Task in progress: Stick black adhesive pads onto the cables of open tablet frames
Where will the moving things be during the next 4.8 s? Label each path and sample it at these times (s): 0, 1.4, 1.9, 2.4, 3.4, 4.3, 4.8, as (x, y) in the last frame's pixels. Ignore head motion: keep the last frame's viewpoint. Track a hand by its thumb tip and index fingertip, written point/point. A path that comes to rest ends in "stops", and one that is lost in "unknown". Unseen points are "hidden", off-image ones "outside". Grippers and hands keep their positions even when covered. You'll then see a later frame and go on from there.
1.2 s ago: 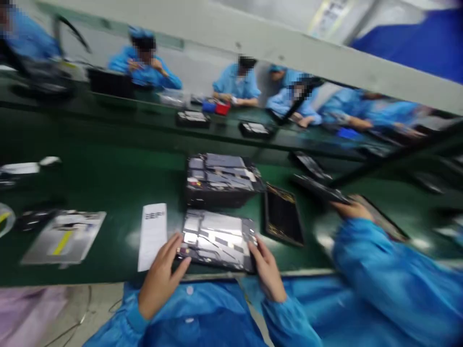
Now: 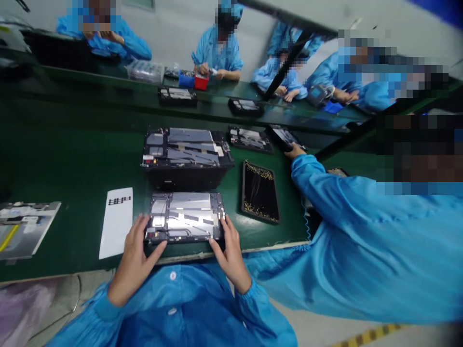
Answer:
open tablet frame: (185, 217) (133, 109) stops
open tablet frame: (250, 139) (232, 129) (224, 126) (191, 181) (184, 222) (172, 217) (172, 217)
white backing sheet with black adhesive pads: (116, 223) (116, 223) (116, 223) (116, 223) (116, 223) (133, 229) (128, 222)
right hand: (214, 239)/(223, 218) (254, 133)/(258, 136) (247, 127)/(247, 132) (239, 186)/(237, 180) (226, 228)/(231, 214) (120, 209)/(123, 209) (156, 223)/(154, 227)

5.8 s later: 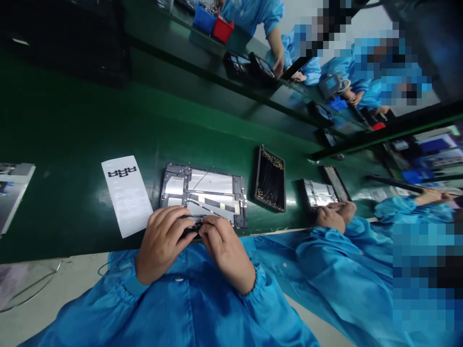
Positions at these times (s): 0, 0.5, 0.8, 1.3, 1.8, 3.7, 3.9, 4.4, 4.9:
left hand: (192, 230)/(194, 225) (190, 228)/(193, 231) (191, 228)/(194, 231) (192, 227)/(193, 230) (191, 228)/(194, 230) (167, 219)/(174, 209) (222, 234)/(224, 232) (227, 227)/(225, 229) (227, 225)/(228, 228)
right hand: (202, 234)/(198, 233) (200, 230)/(195, 230) (206, 232)/(202, 228) (204, 231)/(201, 229) (204, 230)/(200, 229) (249, 236)/(246, 235) (241, 234)/(236, 231) (234, 229)/(229, 227) (241, 229)/(238, 226)

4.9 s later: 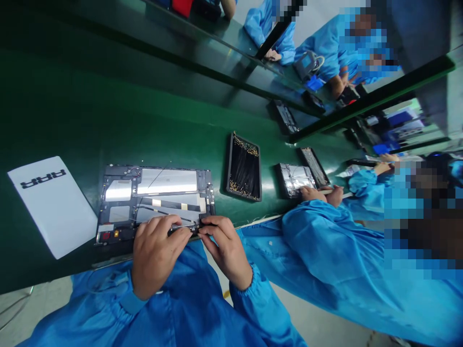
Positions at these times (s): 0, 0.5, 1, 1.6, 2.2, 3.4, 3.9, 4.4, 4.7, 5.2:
open tablet frame: (156, 201) (157, 202) (156, 202) (156, 202) (160, 205) (135, 139) (141, 138) stops
open tablet frame: (285, 117) (285, 117) (285, 117) (285, 117) (285, 117) (285, 117) (214, 78) (180, 56) (155, 101) (159, 210)
left hand: (187, 231)/(188, 234) (189, 230)/(188, 234) (188, 230)/(189, 234) (188, 227)/(190, 232) (116, 238)/(95, 205) (38, 229)/(50, 207) (156, 70)/(150, 83) (158, 55)/(154, 54) (70, 97)/(63, 56) (37, 226)/(52, 200)
right hand: (202, 234)/(198, 231) (200, 233)/(196, 230) (200, 234)/(196, 231) (195, 242)/(195, 226) (202, 236)/(210, 210) (166, 147)/(163, 130) (306, 80)/(308, 77) (209, 68)/(211, 72) (203, 135)/(208, 129) (178, 210)/(182, 196)

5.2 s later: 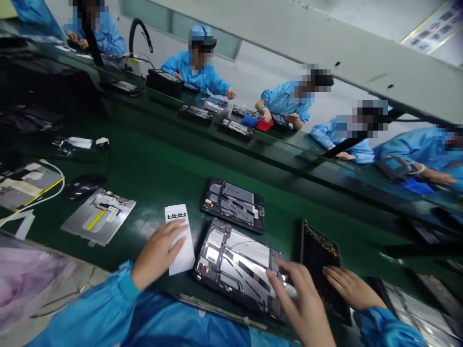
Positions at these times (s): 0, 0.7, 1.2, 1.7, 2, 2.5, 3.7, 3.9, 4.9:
open tablet frame: (241, 268) (241, 268) (241, 268) (243, 262) stops
white backing sheet with black adhesive pads: (179, 238) (181, 241) (183, 224) stops
left hand: (184, 238)/(191, 225) (175, 227)/(172, 201) (206, 277)/(211, 264) (221, 286)/(225, 265) (227, 289)/(230, 282) (227, 286)/(229, 290) (231, 286)/(233, 289) (231, 287)/(232, 289) (206, 270)/(211, 263)
right hand: (270, 275)/(272, 264) (173, 215)/(174, 217) (258, 307)/(253, 305) (246, 304)/(240, 300) (242, 299)/(236, 295) (237, 295)/(233, 292) (242, 296)/(240, 293) (242, 296)/(240, 292) (233, 314)/(232, 291)

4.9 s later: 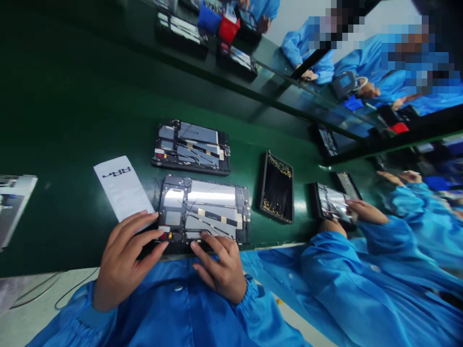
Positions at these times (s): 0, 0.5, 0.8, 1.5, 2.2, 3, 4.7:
open tablet frame: (205, 212) (198, 222) (198, 222) (198, 222) (200, 209) (199, 209) (202, 212)
white backing sheet with black adhesive pads: (124, 193) (129, 209) (131, 211) (125, 197) stops
left hand: (160, 240)/(163, 232) (125, 196)/(116, 168) (127, 197)/(116, 166) (187, 242)/(187, 233) (231, 243)/(231, 242) (231, 240)/(231, 242) unknown
right hand: (199, 263)/(195, 246) (132, 193)/(132, 195) (121, 183)/(123, 183) (247, 252)/(241, 250) (236, 244)/(233, 242) (240, 243)/(238, 242) (242, 246)/(260, 227)

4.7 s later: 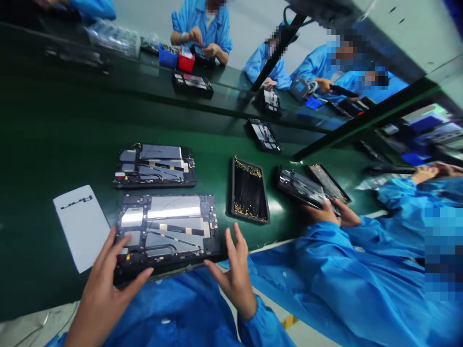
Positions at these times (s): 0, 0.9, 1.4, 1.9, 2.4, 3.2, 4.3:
open tablet frame: (168, 229) (148, 169) stops
open tablet frame: hidden (172, 234) (172, 234) (172, 234) (174, 225) stops
white backing sheet with black adhesive pads: (83, 227) (83, 227) (82, 241) (71, 229) (73, 225) stops
right hand: (209, 259)/(220, 235) (163, 194)/(164, 185) (86, 208)/(91, 210) (159, 230)/(156, 235) (169, 267)/(164, 266) (173, 264)/(168, 261) (173, 264)/(165, 256)

